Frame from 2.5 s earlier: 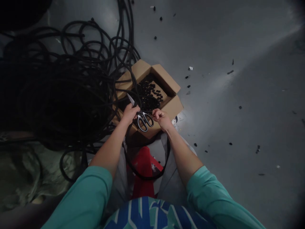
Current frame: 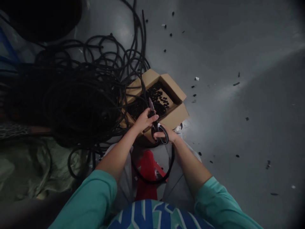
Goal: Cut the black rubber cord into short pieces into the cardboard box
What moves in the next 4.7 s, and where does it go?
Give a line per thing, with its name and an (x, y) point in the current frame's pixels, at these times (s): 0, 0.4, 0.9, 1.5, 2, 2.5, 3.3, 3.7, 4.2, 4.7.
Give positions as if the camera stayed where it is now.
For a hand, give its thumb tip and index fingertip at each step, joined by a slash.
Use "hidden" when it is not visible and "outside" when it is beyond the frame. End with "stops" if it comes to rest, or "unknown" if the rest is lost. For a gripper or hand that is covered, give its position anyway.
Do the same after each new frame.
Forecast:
black and white scissors: (156, 123) (175, 147) outside outside outside outside outside outside outside (159, 207)
black rubber cord length: (152, 182) outside outside hidden outside outside outside outside outside outside
left hand: (158, 116)/(155, 114) (154, 154)/(151, 139) unknown
right hand: (155, 135)/(152, 129) (170, 165)/(168, 144) outside outside outside outside outside outside outside/(153, 227) outside/(153, 203)

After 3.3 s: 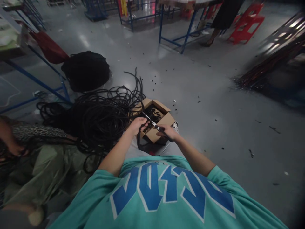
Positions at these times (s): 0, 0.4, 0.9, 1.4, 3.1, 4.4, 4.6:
black and white scissors: (155, 125) (154, 122) (152, 120) (153, 118) (150, 113) (156, 122) (155, 123)
black rubber cord length: (140, 145) (139, 145) (139, 143) (139, 141) (139, 133) stops
left hand: (149, 119)/(149, 123) (147, 119)/(147, 118) (147, 115)/(147, 119) (148, 114)/(146, 114) (144, 108)/(144, 110) (144, 112)/(144, 114) (145, 114)/(144, 116)
right hand: (157, 134)/(153, 129) (155, 130)/(152, 126) (154, 129)/(151, 125) (153, 125)/(151, 122) (150, 117)/(148, 116) (157, 132)/(150, 121) (158, 132)/(151, 120)

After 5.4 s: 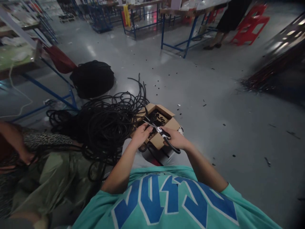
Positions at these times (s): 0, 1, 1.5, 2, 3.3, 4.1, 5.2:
black and white scissors: (161, 132) (161, 134) (160, 133) (158, 128) (157, 125) (157, 125) (155, 122)
black rubber cord length: (144, 148) (147, 144) (147, 143) (146, 139) (146, 137) stops
left hand: (153, 127)/(153, 128) (151, 127)/(153, 125) (153, 127)/(151, 125) (152, 124)/(152, 124) (152, 123)/(152, 123) (153, 122)/(152, 123) (152, 119)/(151, 122)
right hand: (165, 141)/(157, 129) (164, 143)/(158, 136) (164, 142)/(158, 136) (161, 137)/(156, 131) (160, 134)/(155, 130) (160, 134)/(155, 128) (156, 130)/(153, 126)

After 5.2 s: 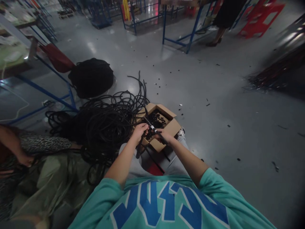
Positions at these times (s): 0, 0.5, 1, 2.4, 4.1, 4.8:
black and white scissors: (153, 128) (152, 128) (151, 128) (155, 130) (174, 132) (169, 148)
left hand: (150, 125)/(149, 128) (146, 123)/(146, 126) (143, 124)/(145, 126) (150, 126)/(151, 121) unknown
right hand: (154, 137)/(151, 132) (152, 134)/(152, 133) (152, 135)/(152, 134) (157, 142)/(151, 133) (171, 139)/(168, 133) (169, 163)/(164, 150)

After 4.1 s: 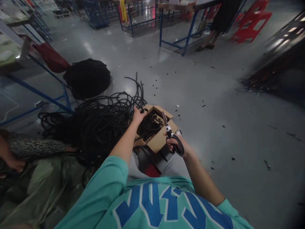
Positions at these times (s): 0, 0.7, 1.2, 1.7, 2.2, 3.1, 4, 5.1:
black and white scissors: (170, 134) (165, 150) (168, 156) (165, 154) (165, 155) (164, 151) (157, 139) (154, 135)
black rubber cord length: hidden (140, 149) (142, 158) (143, 163) (143, 164) (142, 161) (140, 153) (138, 150)
right hand: (168, 141)/(165, 134) (166, 165)/(160, 152) (165, 168)/(161, 150) (163, 166)/(159, 146) (162, 168)/(158, 149) (161, 163)/(155, 144) (157, 150)/(151, 140) (153, 145)/(149, 136)

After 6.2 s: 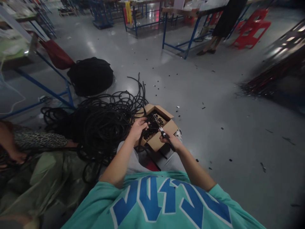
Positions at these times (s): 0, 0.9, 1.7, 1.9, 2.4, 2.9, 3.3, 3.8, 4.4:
black and white scissors: (162, 131) (161, 138) (158, 133) (157, 131) (160, 129) (160, 136) (161, 142) (161, 140) (159, 139)
black rubber cord length: (141, 140) (143, 148) (142, 147) (141, 146) (138, 140) (140, 148) (144, 149) stops
left hand: (149, 124)/(148, 120) (154, 131)/(151, 130) (150, 130)/(151, 129) (150, 126)/(149, 128) (146, 122)/(145, 121) (149, 127)/(146, 126) (154, 134)/(150, 132) (154, 134)/(153, 133) (153, 132)/(151, 131)
right hand: (161, 141)/(158, 132) (162, 148)/(157, 138) (159, 144)/(155, 137) (159, 141)/(155, 135) (158, 137)/(158, 133) unknown

